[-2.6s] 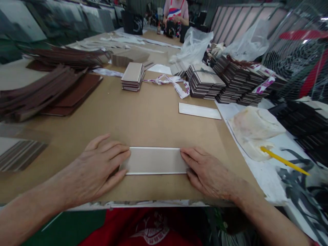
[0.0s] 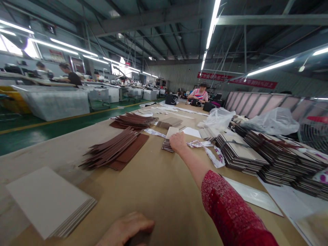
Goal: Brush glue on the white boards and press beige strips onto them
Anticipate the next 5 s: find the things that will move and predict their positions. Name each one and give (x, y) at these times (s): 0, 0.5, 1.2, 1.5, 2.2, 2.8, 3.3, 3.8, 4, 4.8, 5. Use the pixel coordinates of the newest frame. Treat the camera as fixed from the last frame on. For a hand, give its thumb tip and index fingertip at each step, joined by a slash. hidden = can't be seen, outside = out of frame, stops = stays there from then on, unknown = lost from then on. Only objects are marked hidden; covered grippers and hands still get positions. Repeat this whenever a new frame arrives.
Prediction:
glue-coated white board: (251, 195) (239, 191) (208, 227) outside outside outside outside outside outside outside outside
beige strip: (46, 198) (46, 198) (46, 198) (46, 198) (70, 187) (110, 202) (165, 239) (200, 233) outside outside outside
right hand: (171, 140)/(172, 140) (228, 188)/(224, 169) outside/(216, 211) outside/(198, 233) outside outside outside outside outside outside outside

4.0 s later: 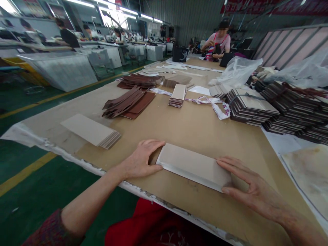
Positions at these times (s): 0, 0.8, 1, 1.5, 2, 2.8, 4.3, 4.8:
beige strip: (194, 165) (189, 166) (189, 166) (187, 166) (186, 165) (187, 166) (182, 176) (197, 84)
left hand: (162, 167)/(165, 142) (162, 164)/(167, 148) (162, 164)/(166, 149) (162, 165)/(166, 151) (162, 166)/(166, 151) (169, 171)/(174, 160) (150, 168)/(157, 144) (150, 163)/(156, 142)
right hand: (223, 185)/(217, 162) (217, 184)/(210, 163) (217, 185)/(210, 163) (217, 191)/(209, 164) (218, 190)/(210, 166) (213, 186)/(206, 172) unknown

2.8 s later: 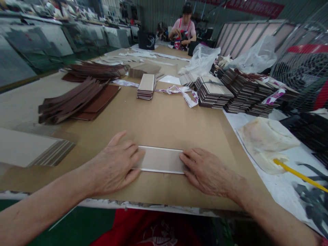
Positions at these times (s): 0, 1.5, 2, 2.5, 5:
beige strip: (160, 159) (157, 170) (163, 71) (148, 78) (147, 82)
left hand: (141, 170)/(146, 156) (117, 173)/(121, 144) (117, 168)/(118, 142) (117, 166)/(125, 149) (75, 96)/(74, 96)

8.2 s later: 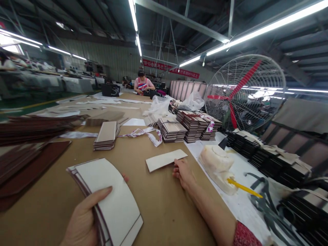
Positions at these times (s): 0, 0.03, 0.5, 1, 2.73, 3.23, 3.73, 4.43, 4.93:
bunch of white boards: (108, 202) (107, 202) (116, 206) (127, 208) outside outside outside outside outside
white board: (166, 161) (166, 158) (166, 152) (170, 161) stops
white board: hidden hidden hidden (134, 199) (181, 188) stops
white board: hidden hidden hidden hidden outside (187, 224) (191, 215) (184, 210) (184, 210)
white board: hidden hidden hidden hidden hidden outside outside (195, 238) (194, 240)
left hand: (116, 189)/(119, 178) (115, 187)/(118, 177) (119, 189)/(128, 181) (127, 202)/(133, 190) outside/(146, 236) outside/(98, 243) outside/(136, 241) outside/(86, 239) outside
right hand: (175, 158)/(178, 163) (175, 159)/(177, 163) (162, 160)/(162, 155) (148, 175)/(146, 171) (173, 228)/(176, 216) (187, 212)/(181, 207) (178, 226)/(170, 210) (211, 229)/(203, 225) (197, 230)/(187, 231)

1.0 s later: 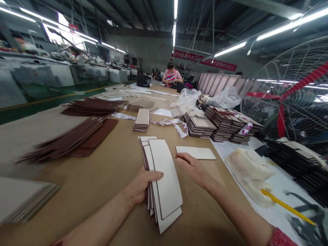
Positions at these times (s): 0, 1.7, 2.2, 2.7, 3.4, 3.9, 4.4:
bunch of white boards: (163, 181) (170, 241) (143, 239) (168, 235) (129, 228) outside (181, 243)
white board: (166, 176) (212, 181) stops
white board: hidden (191, 226) (210, 214) (217, 208) (210, 201) (210, 201) (205, 196)
white board: hidden hidden (133, 225) (160, 221) (213, 231) (211, 233) (200, 217)
white board: hidden hidden hidden hidden (131, 227) outside (185, 240)
left hand: (164, 176)/(166, 169) (181, 224)/(178, 208) (149, 222)/(143, 197) (176, 222)/(169, 207) (148, 220)/(138, 191) (195, 237)/(196, 226) (196, 230)/(194, 221)
right hand: (179, 161)/(176, 157) (204, 210)/(205, 203) (213, 204)/(207, 198) (206, 212)/(197, 196) (242, 228)/(231, 221) (222, 224)/(211, 220) (219, 198)/(211, 180)

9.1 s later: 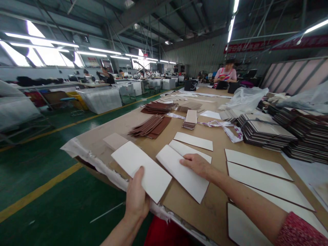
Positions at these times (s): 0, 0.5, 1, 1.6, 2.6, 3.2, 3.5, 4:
white board: (182, 172) (181, 167) (186, 162) stops
white board: hidden (145, 178) (151, 170) (173, 178) (174, 179) hidden hidden hidden
left hand: (144, 168)/(144, 164) (146, 175)/(145, 168) (152, 169)/(152, 164) (171, 193)/(174, 186) (193, 189)/(192, 181) (240, 205)/(239, 197) (234, 206)/(235, 199) (233, 204)/(234, 198)
right hand: (181, 161)/(183, 164) (177, 180)/(174, 162) (175, 168)/(170, 162) (215, 179)/(207, 172) outside outside outside outside

